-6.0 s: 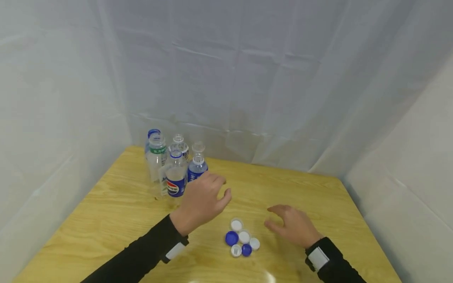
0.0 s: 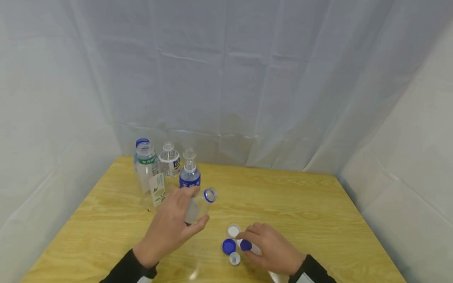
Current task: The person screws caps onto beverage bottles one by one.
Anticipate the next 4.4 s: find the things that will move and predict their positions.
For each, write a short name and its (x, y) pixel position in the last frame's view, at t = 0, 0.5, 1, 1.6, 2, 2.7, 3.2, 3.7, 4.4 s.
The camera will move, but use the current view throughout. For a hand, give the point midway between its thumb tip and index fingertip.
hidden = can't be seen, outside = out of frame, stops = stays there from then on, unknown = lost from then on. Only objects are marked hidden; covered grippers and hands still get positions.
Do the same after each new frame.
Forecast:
clear Pepsi bottle: (190, 214) (196, 221) (199, 226) (200, 230) (200, 232) stops
small blue bottle cap: (246, 245) (239, 233) (243, 220) (238, 213) (237, 215) (240, 219) stops
left hand: (200, 201) (207, 208) (212, 211) (216, 217) (218, 218) (221, 222) (223, 222) stops
right hand: (233, 243) (227, 231) (234, 219) (232, 217) (228, 213) (230, 215) (231, 217) stops

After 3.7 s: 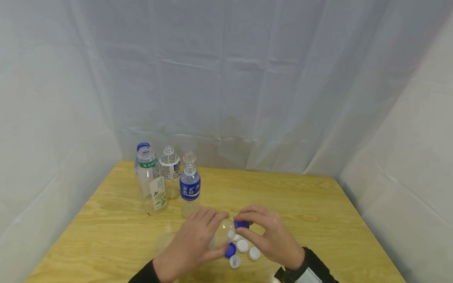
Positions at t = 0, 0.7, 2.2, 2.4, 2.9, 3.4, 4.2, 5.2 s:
small blue bottle cap: (242, 224) (242, 222) (241, 225) (241, 225) (244, 227) (244, 228) (248, 236) (249, 233)
left hand: (224, 226) (225, 225) (226, 227) (226, 227) (228, 229) (228, 230) (232, 235) (233, 235)
right hand: (229, 222) (231, 220) (232, 222) (232, 224) (233, 222) (235, 225) (245, 229) (245, 235)

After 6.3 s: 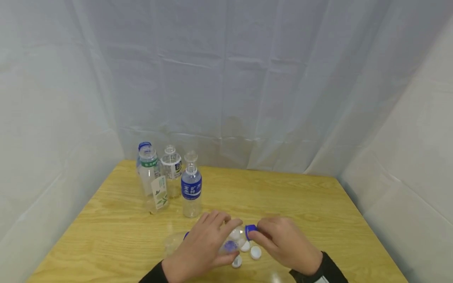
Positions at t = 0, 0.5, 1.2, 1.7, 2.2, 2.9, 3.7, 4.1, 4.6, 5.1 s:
left hand: (235, 234) (235, 233) (236, 234) (235, 233) (233, 232) (235, 232) (235, 231) (236, 231) (236, 229) (238, 225)
right hand: (249, 234) (241, 231) (240, 230) (240, 229) (240, 228) (239, 223) (238, 223) (239, 224) (240, 221) (238, 216)

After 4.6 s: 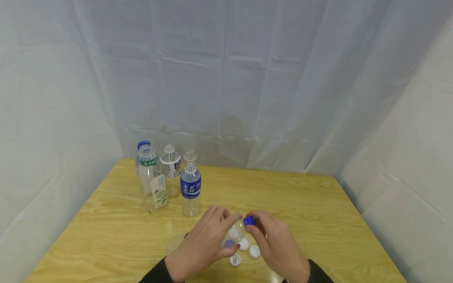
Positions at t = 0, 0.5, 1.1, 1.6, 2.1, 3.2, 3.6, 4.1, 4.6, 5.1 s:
clear Pepsi bottle: (209, 237) (210, 234) (241, 211) (278, 189) (309, 189) (329, 183) stops
small blue bottle cap: (249, 222) (251, 222) (276, 195) (307, 172) (324, 164) (344, 160) stops
left hand: (235, 228) (238, 224) (233, 219) (227, 218) (219, 217) (211, 215) stops
right hand: (239, 220) (238, 215) (262, 191) (292, 170) (309, 162) (331, 157) (333, 157) (328, 157) (301, 163) (269, 183)

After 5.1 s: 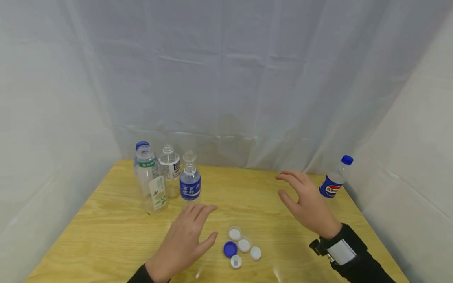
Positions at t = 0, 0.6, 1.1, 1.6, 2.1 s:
left hand: (212, 217) (210, 214) (199, 200) (190, 187) (186, 181)
right hand: (270, 184) (251, 206) (245, 216) (244, 225) (243, 233)

